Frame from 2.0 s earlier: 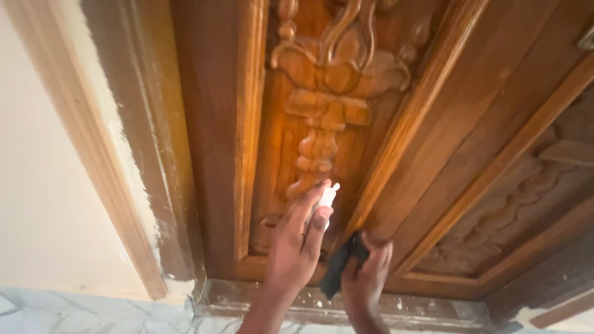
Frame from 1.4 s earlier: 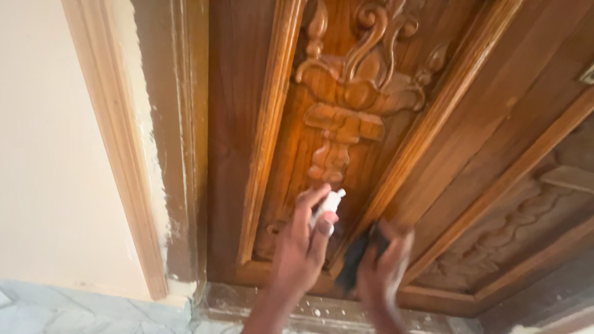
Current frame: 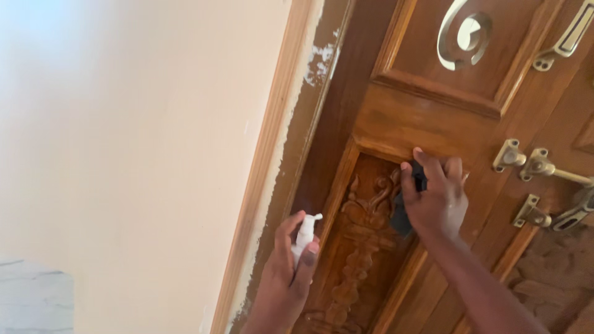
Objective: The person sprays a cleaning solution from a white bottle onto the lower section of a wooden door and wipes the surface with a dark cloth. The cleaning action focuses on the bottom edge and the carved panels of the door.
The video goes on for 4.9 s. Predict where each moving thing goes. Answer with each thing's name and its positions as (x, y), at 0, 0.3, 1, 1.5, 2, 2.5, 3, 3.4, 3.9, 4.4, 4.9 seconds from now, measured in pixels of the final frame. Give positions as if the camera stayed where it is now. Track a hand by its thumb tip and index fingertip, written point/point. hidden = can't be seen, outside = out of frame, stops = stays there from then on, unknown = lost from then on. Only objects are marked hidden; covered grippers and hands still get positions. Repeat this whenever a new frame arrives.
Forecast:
white spray bottle: (301, 249) (303, 266) (296, 251) (319, 207) (321, 193) (314, 200) (317, 203) (316, 202) (315, 197) (330, 159) (324, 155)
dark cloth: (405, 202) (405, 211) (408, 208) (405, 214) (401, 213) (398, 213) (396, 217) (394, 215) (389, 211) (396, 199) (397, 196)
left hand: (312, 243)/(299, 215) (327, 266)/(301, 218) (318, 244)/(294, 202) (341, 195)/(325, 150) (343, 185)/(337, 147) (342, 177)/(331, 141) (338, 199)/(318, 156) (341, 200)/(329, 163) (332, 181)/(328, 143) (348, 152)/(350, 99) (342, 152)/(345, 99)
right hand: (408, 169)/(418, 152) (413, 176)/(424, 161) (419, 169)/(428, 156) (418, 174)/(425, 162) (412, 173)/(420, 160) (411, 173)/(416, 162) (411, 175)/(416, 164) (411, 173)/(417, 162) (405, 171)/(413, 160) (411, 166)/(424, 145) (410, 158)/(419, 139)

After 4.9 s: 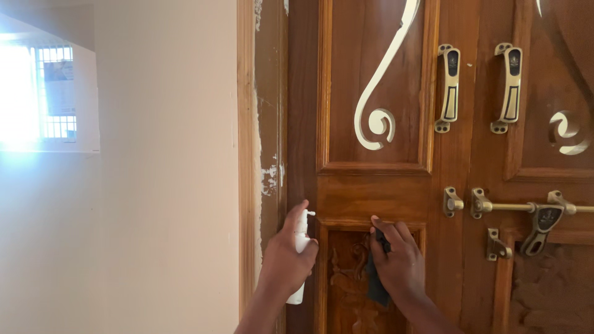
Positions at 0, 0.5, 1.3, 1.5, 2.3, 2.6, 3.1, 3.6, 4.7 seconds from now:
white spray bottle: (300, 252) (305, 257) (305, 272) (305, 276) (294, 302) (303, 313) (301, 321) (299, 317) (302, 307)
dark cloth: (376, 269) (377, 269) (366, 266) (329, 246) (317, 332) (317, 328) outside hidden outside
left hand: (311, 246)/(304, 207) (311, 253)/(299, 215) (308, 273)/(296, 234) (309, 272)/(298, 237) (297, 302)/(293, 280) (300, 317)/(299, 289) (298, 316)/(290, 295) (298, 311)/(294, 296) (306, 304)/(299, 286)
right hand: (372, 234)/(374, 218) (374, 231)/(377, 215) (368, 231)/(377, 214) (335, 222)/(338, 207) (330, 329)/(322, 315) outside/(320, 329) outside outside outside

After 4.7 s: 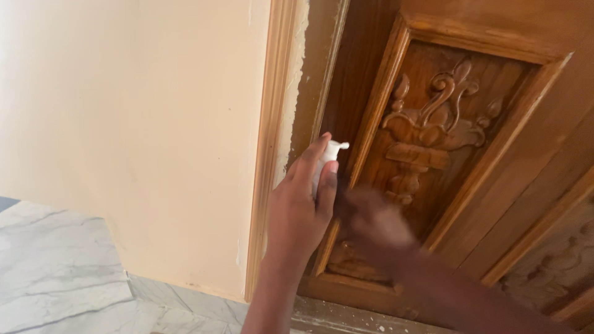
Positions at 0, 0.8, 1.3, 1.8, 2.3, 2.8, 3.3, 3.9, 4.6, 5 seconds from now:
white spray bottle: (325, 167) (351, 160) (349, 151) (347, 159) (356, 173) (331, 201) (332, 210) (337, 218) (341, 252) (356, 284)
dark cloth: (342, 202) hidden hidden hidden hidden outside (304, 324) (348, 333) outside outside
left hand: (332, 165)/(325, 137) (348, 169)/(353, 142) (346, 163)/(347, 135) (348, 168)/(349, 138) (359, 184)/(359, 150) (349, 195)/(324, 160) (355, 202)/(339, 168) (358, 209)/(348, 193) (349, 246)/(343, 243) (363, 284)/(355, 267)
right hand: (345, 234)/(332, 208) (299, 267)/(304, 252) (306, 250)/(309, 237) (305, 271)/(301, 256) (299, 294)/(294, 272) (286, 298)/(293, 285) (312, 305)/(300, 291) (351, 311)/(341, 294) (364, 316)/(362, 307) (419, 329)/(419, 316)

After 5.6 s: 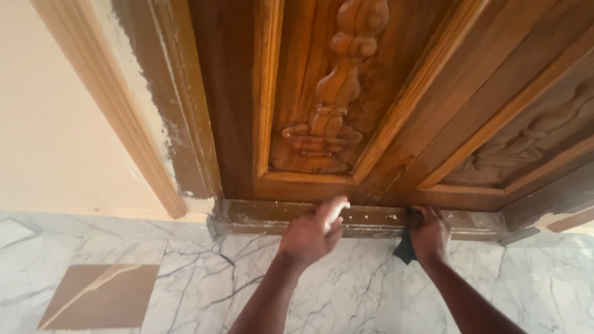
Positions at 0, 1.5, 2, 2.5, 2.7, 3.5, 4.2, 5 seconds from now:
white spray bottle: (330, 218) (293, 222) (300, 218) (293, 219) (294, 212) (293, 201) (292, 217) (294, 206)
dark cloth: (407, 239) (372, 231) (384, 225) (398, 230) (348, 229) (340, 227) (390, 237) (326, 242)
left hand: (339, 222)/(340, 197) (308, 206)/(303, 183) (312, 208)/(304, 206) (306, 204)/(296, 204) (306, 201)/(292, 204) (311, 194)/(301, 192) (307, 196)/(304, 200) (310, 197)/(304, 197)
right hand: (416, 217)/(416, 208) (375, 206)/(375, 195) (378, 205)/(379, 191) (396, 212)/(395, 197) (361, 209)/(360, 199) (348, 212)/(344, 196) (386, 216)/(383, 206) (333, 223)/(331, 212)

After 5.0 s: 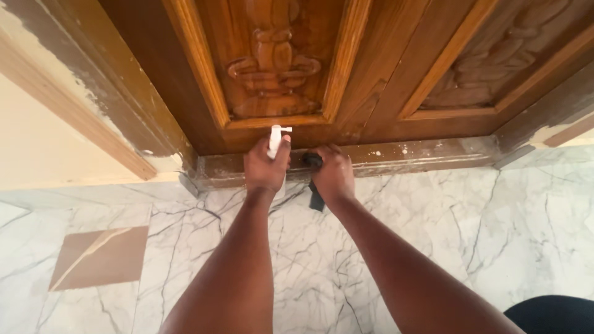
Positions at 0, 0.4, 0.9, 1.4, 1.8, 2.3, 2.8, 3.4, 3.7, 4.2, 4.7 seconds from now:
white spray bottle: (274, 150) (274, 151) (275, 148) (275, 156) (283, 156) (281, 160) (278, 162) (395, 158) (407, 158) (433, 148) (429, 153)
dark cloth: (316, 184) (343, 173) (338, 180) (363, 173) (367, 176) (375, 186) (378, 184) (461, 186) (467, 189) (449, 171) (468, 180)
left hand: (288, 139)/(284, 141) (286, 135)/(281, 135) (288, 134)/(283, 137) (287, 135)/(285, 136) (296, 138)/(288, 137) (294, 143)/(287, 143) (292, 146)/(279, 155) (407, 154)/(393, 143) (424, 154)/(414, 135) (447, 152)/(446, 122) (441, 157)/(444, 128)
right hand: (321, 165)/(318, 154) (347, 157)/(348, 140) (346, 155)/(342, 146) (357, 154)/(353, 149) (369, 156)/(363, 144) (382, 165)/(380, 149) (386, 169)/(385, 152) (457, 172)/(454, 162) (472, 169)/(467, 156) (462, 151)/(466, 138) (476, 162)/(478, 145)

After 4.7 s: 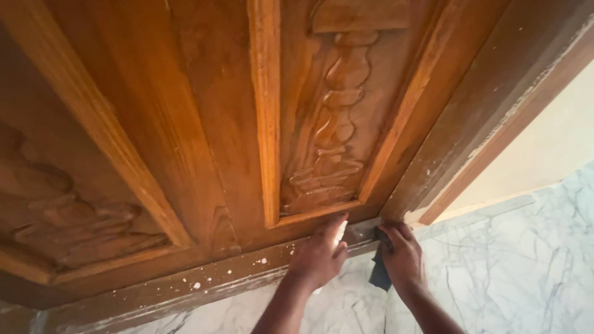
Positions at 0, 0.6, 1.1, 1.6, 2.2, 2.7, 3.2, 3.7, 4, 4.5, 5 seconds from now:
white spray bottle: (334, 243) (335, 255) (337, 255) (334, 256) (301, 267) (305, 261) (299, 258) (304, 263) (302, 260) (301, 267) (309, 257)
dark cloth: (381, 262) (381, 264) (374, 260) (375, 262) (369, 258) (362, 259) (369, 249) (350, 262) (353, 259) (365, 256) (356, 256)
left hand: (346, 246)/(343, 213) (352, 255)/(358, 219) (358, 242)/(355, 218) (357, 241)/(355, 221) (327, 252)/(326, 228) (325, 245)/(321, 221) (320, 240)/(313, 217) (319, 244)/(311, 221) (317, 242)/(309, 220) (321, 243)/(314, 222) (328, 239)/(324, 217)
right hand: (385, 240)/(382, 223) (385, 237)/(389, 226) (382, 238)/(389, 231) (383, 238)/(389, 230) (368, 236)/(375, 231) (368, 236)/(369, 227) (366, 230)/(371, 219) (354, 240)/(354, 234) (356, 239)/(358, 228) (365, 235)/(371, 230) (363, 234)/(362, 228)

